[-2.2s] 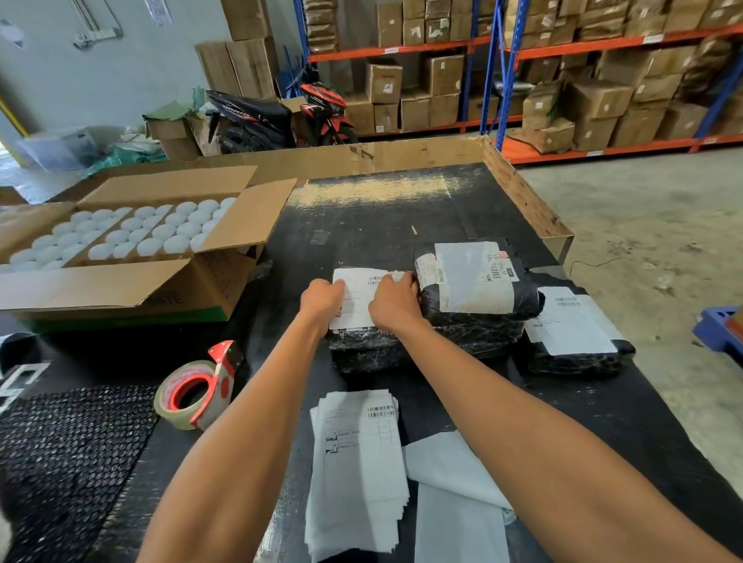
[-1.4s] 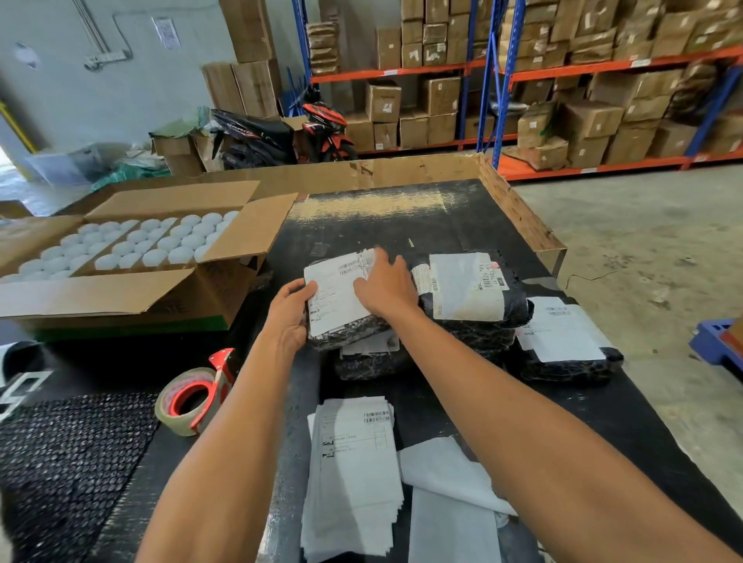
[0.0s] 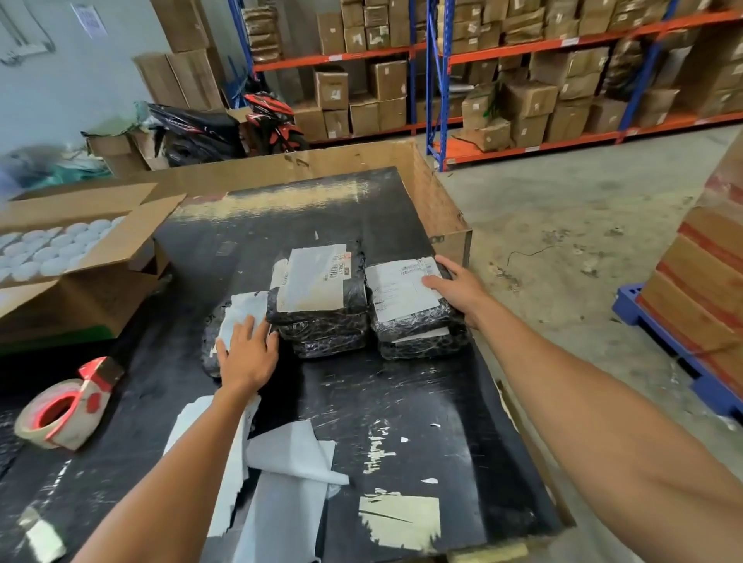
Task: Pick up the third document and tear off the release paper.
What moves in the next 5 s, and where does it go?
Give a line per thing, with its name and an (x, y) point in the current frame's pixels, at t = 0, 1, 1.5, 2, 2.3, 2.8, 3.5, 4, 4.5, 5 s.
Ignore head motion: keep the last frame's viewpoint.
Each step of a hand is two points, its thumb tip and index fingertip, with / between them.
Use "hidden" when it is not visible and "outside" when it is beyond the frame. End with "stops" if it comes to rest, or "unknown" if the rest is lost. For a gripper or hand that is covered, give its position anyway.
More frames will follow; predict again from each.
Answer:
white shipping label: (215, 453) (222, 452) (242, 440) (272, 384) (303, 391) (307, 414) (299, 418) (298, 416) (328, 417) (341, 409)
left hand: (270, 332)/(268, 330) (203, 412)/(221, 398) (206, 406)/(216, 394) (260, 368)/(272, 366) (298, 376)/(301, 365) (308, 379)/(308, 370) (303, 383)/(304, 375) (301, 382)/(301, 375) (315, 377)/(285, 340) (316, 360)/(317, 363)
right hand: (418, 281)/(431, 257) (237, 403)/(263, 423) (249, 402)/(274, 399) (296, 374)/(294, 369) (333, 362)/(333, 361) (342, 369)/(339, 376) (335, 376)/(333, 384) (334, 376)/(331, 384) (328, 377)/(325, 389) (321, 372)/(322, 383)

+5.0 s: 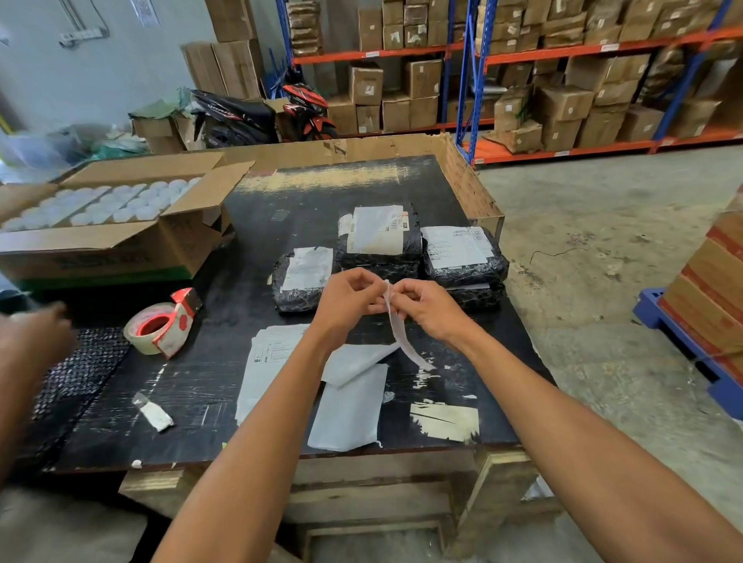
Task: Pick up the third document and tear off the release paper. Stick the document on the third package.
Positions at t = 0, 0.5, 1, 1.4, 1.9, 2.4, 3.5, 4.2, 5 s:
white shipping label: (402, 329) (403, 309) (391, 294) (364, 277) (357, 261) (361, 261) (319, 300) (299, 261) (302, 267)
white release paper sheet: hidden hidden (414, 331) (432, 310) (362, 354) (332, 378) stops
left hand: (385, 287)/(383, 291) (379, 285)/(383, 283) (364, 283)/(367, 278) (330, 274)/(331, 268) (319, 257)/(318, 252) (345, 263)/(344, 258) (300, 313)/(306, 313) (276, 268)/(279, 267) (277, 268)/(274, 263)
right hand: (387, 298)/(387, 307) (398, 276)/(391, 286) (415, 303)/(417, 290) (467, 330)/(454, 321) (394, 343)/(379, 340) (367, 311)/(381, 277) (352, 300)/(347, 301) (325, 267)/(318, 260) (323, 270)/(322, 266)

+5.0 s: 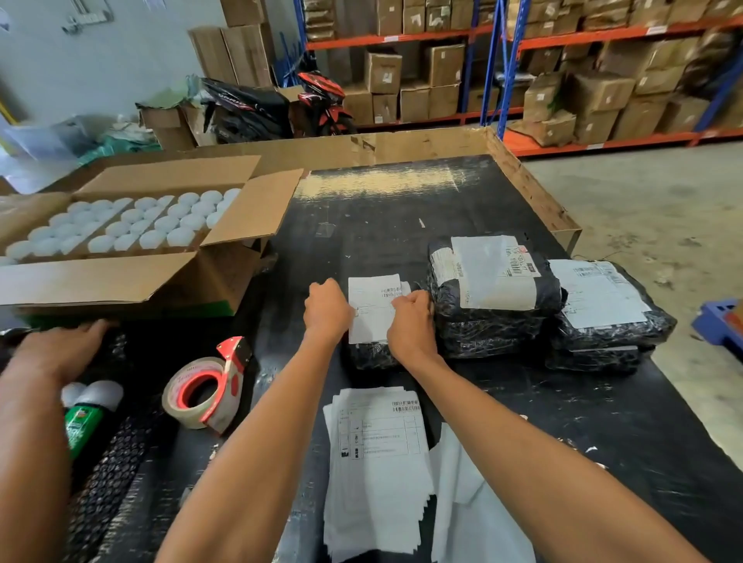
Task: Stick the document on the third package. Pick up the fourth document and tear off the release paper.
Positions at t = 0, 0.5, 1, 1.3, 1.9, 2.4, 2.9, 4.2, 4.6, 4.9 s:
black plastic-wrapped package: (377, 327) (377, 327) (377, 327) (372, 328) (352, 319) (459, 237) (635, 267) (620, 281) stops
white shipping label: (375, 308) (378, 312) (375, 309) (371, 312) (337, 308) (440, 219) (618, 246) (616, 265) stops
white shipping label: (378, 462) (378, 462) (378, 462) (378, 462) (378, 462) (378, 462) (378, 462) (375, 455) (391, 440) (439, 392)
left hand: (343, 308)/(338, 300) (368, 292)/(365, 277) (341, 297)/(341, 311) (339, 308)/(342, 319) (320, 324)/(331, 326) (420, 360)/(398, 339) (423, 363)/(396, 337) (373, 409)/(373, 392) (374, 411)/(356, 387) (413, 370)/(423, 388)
right hand: (404, 313)/(400, 307) (391, 301)/(393, 276) (397, 317)/(401, 288) (397, 319)/(410, 292) (351, 292)/(377, 271) (486, 194)/(503, 195) (672, 236)/(673, 241) (408, 413)/(439, 437) (419, 404)/(434, 420) (468, 389)/(462, 375)

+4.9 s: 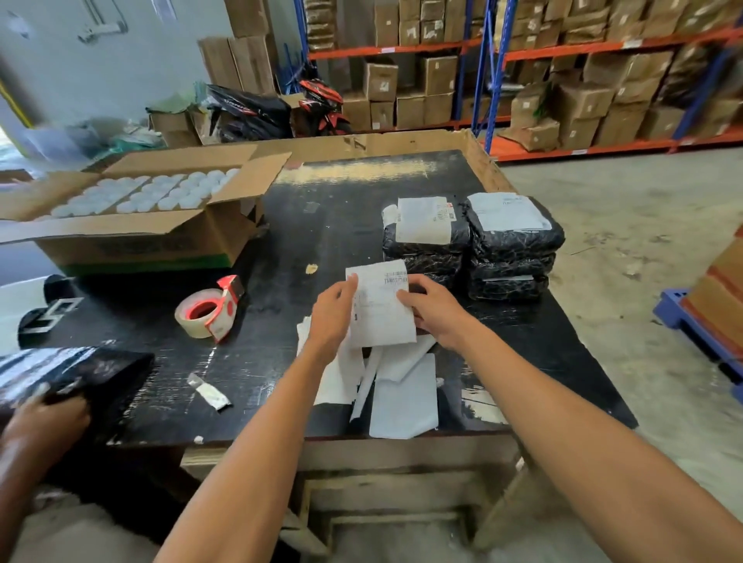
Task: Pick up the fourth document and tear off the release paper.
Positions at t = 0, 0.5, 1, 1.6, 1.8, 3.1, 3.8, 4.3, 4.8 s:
white shipping label: (380, 303) (434, 322) (435, 324) (432, 322) (434, 320) (467, 322) (451, 280) (411, 265) (394, 268)
white release paper sheet: hidden hidden hidden hidden hidden hidden (464, 314) (498, 299) (401, 350)
left hand: (354, 276)/(365, 294) (440, 297)/(431, 289) (445, 302)/(438, 294) (445, 301)/(440, 294) (445, 298)/(439, 290) (447, 277)/(446, 276) (432, 275)/(433, 272) (372, 267)/(367, 266) (382, 256)/(377, 255)
right hand: (397, 296)/(394, 287) (458, 296)/(457, 289) (472, 289)/(468, 295) (470, 291)/(467, 299) (469, 288)/(465, 297) (452, 282)/(448, 291) (456, 272)/(453, 267) (511, 329)/(510, 312) (421, 328)/(416, 315)

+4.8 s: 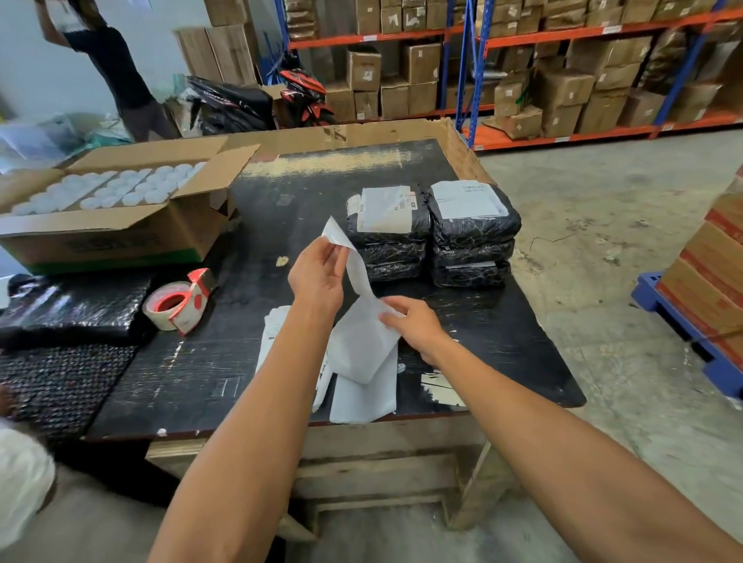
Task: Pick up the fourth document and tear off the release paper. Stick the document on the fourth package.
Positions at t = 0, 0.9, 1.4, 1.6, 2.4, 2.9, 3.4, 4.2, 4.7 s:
white shipping label: (351, 258) (403, 238) (392, 208) (393, 198) (381, 200) (382, 202) (385, 208) (381, 209) (376, 208)
white release paper sheet: (363, 339) (383, 353) stops
left hand: (338, 246)/(332, 245) (375, 232)/(374, 235) (360, 210)/(353, 204) (365, 203)/(362, 198) (353, 208)/(353, 209) (350, 204)/(349, 203) (376, 193)/(368, 184) (364, 193)/(343, 202) (348, 195)/(360, 207)
right hand: (382, 317)/(379, 304) (426, 233)/(425, 231) (422, 207)/(424, 200) (421, 197)/(410, 195) (407, 201)/(401, 197) (405, 201)/(401, 197) (399, 191)/(398, 186) (395, 202)/(399, 192) (372, 210)/(384, 198)

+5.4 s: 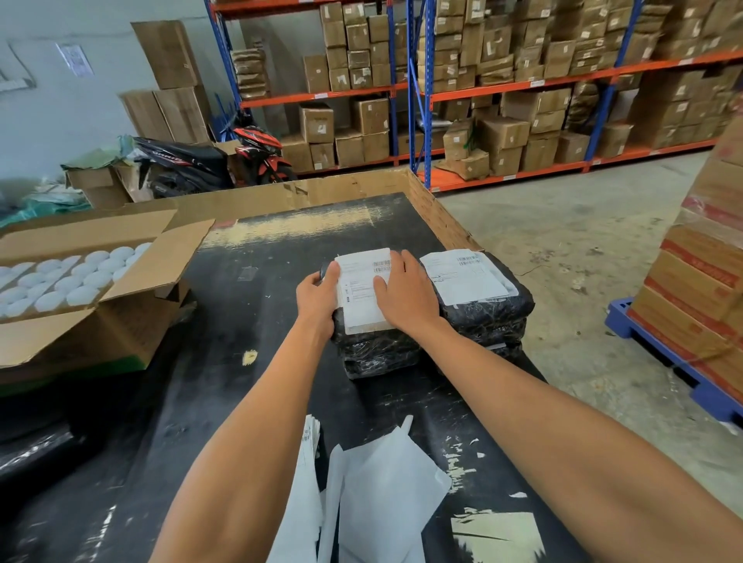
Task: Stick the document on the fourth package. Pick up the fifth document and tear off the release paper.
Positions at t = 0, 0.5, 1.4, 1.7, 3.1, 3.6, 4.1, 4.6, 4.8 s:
black plastic-wrapped package with red-marked sticker: (369, 300) (359, 290) (505, 419) (493, 402) (518, 404) stops
white shipping label: (363, 287) (356, 282) (514, 413) (500, 397) (516, 395) stops
white shipping label: (298, 499) (298, 499) (298, 499) (298, 499) (293, 506) (313, 479) (373, 436) (424, 475) (422, 475)
left hand: (336, 269)/(341, 282) (306, 280)/(336, 282) (393, 371)/(377, 326) (398, 371)/(381, 326) (277, 450)/(279, 440) (270, 452)/(274, 446) (319, 392)/(323, 388) (404, 404)/(395, 392) (402, 406)/(393, 395)
right hand: (378, 276)/(396, 250) (377, 254)/(396, 249) (547, 379)/(545, 372) (541, 376)/(532, 378) (328, 437)/(328, 451) (347, 425)/(351, 432) (390, 390)/(382, 387) (430, 394)/(428, 387) (443, 391)/(432, 390)

